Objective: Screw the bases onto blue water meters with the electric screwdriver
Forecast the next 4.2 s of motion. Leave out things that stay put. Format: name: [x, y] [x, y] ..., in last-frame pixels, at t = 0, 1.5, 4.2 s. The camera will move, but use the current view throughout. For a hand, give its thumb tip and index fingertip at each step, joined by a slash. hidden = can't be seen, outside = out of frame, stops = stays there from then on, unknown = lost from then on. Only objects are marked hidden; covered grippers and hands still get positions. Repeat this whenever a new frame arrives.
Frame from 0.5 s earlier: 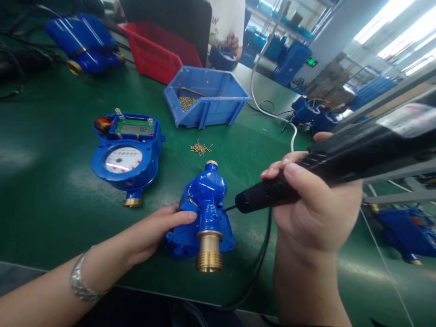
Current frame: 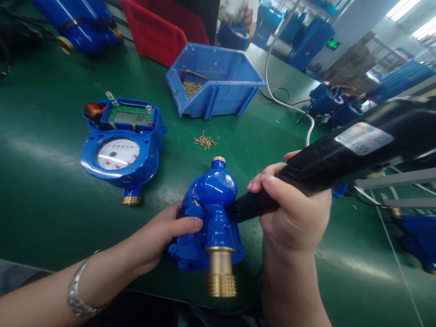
blue water meter with top cover: [210, 223] [217, 226] [220, 219]
left hand: [209, 219]/[209, 208] [216, 224]/[216, 213] [212, 232]/[212, 212]

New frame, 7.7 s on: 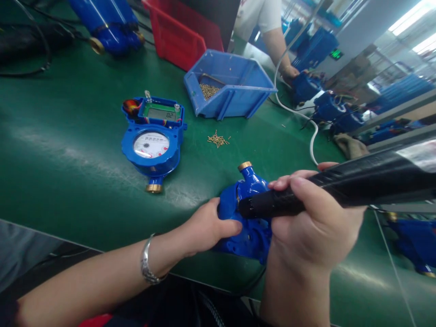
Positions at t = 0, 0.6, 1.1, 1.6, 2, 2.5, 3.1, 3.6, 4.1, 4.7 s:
black electric screwdriver: [344, 184] [367, 177] [338, 214] [329, 224] [335, 238] stops
blue water meter with top cover: [247, 216] [244, 216] [252, 215] [262, 222] [250, 218] [258, 236] [267, 246] [270, 247] [269, 245] [267, 251]
left hand: [243, 225]/[239, 209] [242, 224]/[236, 208] [243, 222]/[218, 199] [327, 269]/[329, 234] [309, 267]/[295, 242] [298, 227]/[289, 216] [285, 234]/[284, 223] [308, 260]/[304, 239] [325, 252]/[320, 236] [216, 285]/[226, 289]
right hand: [294, 174]/[327, 166] [287, 171]/[322, 157] unknown

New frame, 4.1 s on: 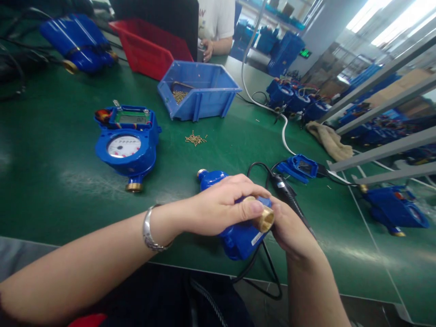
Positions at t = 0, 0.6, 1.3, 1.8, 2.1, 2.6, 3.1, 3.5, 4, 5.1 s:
blue water meter with top cover: [235, 216] [243, 228] [258, 231] [259, 223] [237, 193] [226, 196] [230, 192] [226, 191] [228, 198] [226, 198]
left hand: [266, 207]/[272, 200] [195, 261]/[203, 263] [222, 306]/[234, 297] [241, 229]/[255, 216] [242, 188]/[235, 177] [228, 200]/[224, 184] [215, 219]/[221, 191] [218, 229]/[226, 192] [211, 230]/[229, 204] [227, 232]/[225, 200]
right hand: [264, 201]/[246, 199] [264, 219]/[251, 206] [277, 220]/[264, 210] [289, 203]/[260, 202] [273, 215]/[258, 180] [234, 200]/[242, 178] [244, 197]/[251, 174] [262, 196]/[251, 180] [209, 237]/[222, 205] [218, 214]/[232, 202]

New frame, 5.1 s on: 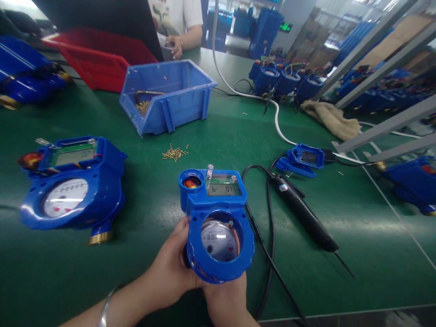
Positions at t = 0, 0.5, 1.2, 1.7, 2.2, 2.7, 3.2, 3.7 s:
blue water meter with top cover: [216, 225] [212, 226] [209, 223] [210, 226] [211, 229] [237, 236] [249, 265] [228, 248]
left hand: [221, 278]/[215, 228] [212, 277]/[212, 227] [212, 271]/[206, 227] [194, 268]/[189, 224] [194, 211]/[204, 197] [237, 262]/[202, 198] [239, 320]/[230, 254] [217, 323]/[193, 207]
right hand: [208, 251]/[226, 228] [192, 262]/[224, 225] [203, 266]/[223, 223] [219, 211]/[231, 179] [227, 224]/[228, 195] [271, 235]/[237, 214] unknown

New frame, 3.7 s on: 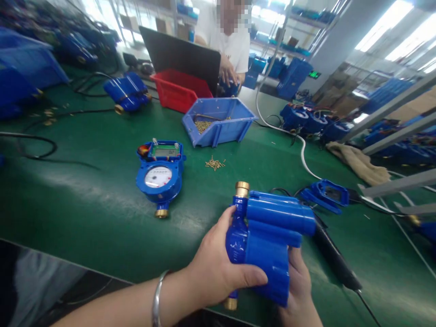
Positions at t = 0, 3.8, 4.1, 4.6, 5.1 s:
blue water meter with top cover: [264, 243] hidden [145, 144] stops
blue water meter with exposed circuit board: [161, 174] [310, 246] [242, 231] [241, 233] [246, 237]
blue meter cover with clear window: [330, 193] [330, 193] [330, 193] [330, 193] [344, 199]
left hand: [268, 279]/[236, 208] [270, 223]/[250, 186] [252, 219]/[229, 186] [242, 221]/[225, 186] [240, 213]/[227, 182]
right hand: [283, 228]/[259, 226] [341, 253]/[325, 231] [253, 245]/[256, 222] [350, 189]/[349, 192] [378, 194]/[360, 194]

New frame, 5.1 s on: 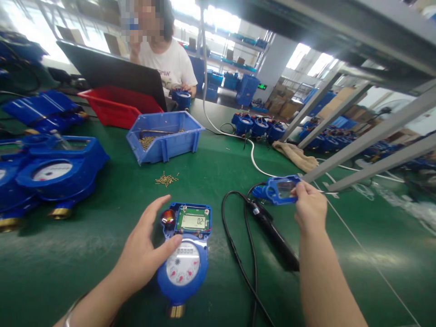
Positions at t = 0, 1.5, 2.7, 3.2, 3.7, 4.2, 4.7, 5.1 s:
blue water meter with exposed circuit board: [184, 254] [179, 244] [179, 244] [179, 244] [179, 244] [185, 256] [182, 260] [181, 260]
blue meter cover with clear window: [281, 190] [205, 300] [199, 316] [203, 314] [221, 302] [232, 212] [213, 198] [211, 199]
left hand: [178, 229]/[166, 198] [185, 305]/[203, 280] [201, 274]/[202, 277] [211, 299]/outside [190, 251]/[194, 248] [186, 236]/[191, 219] [183, 243]/[190, 221] [172, 237]/[181, 228]
right hand: [298, 181]/[290, 183] [233, 262]/[227, 255] outside/[242, 269] [209, 319]/outside [209, 297]/[225, 246] [218, 240]/[225, 201] [211, 220]/[221, 188] [211, 219]/[218, 190]

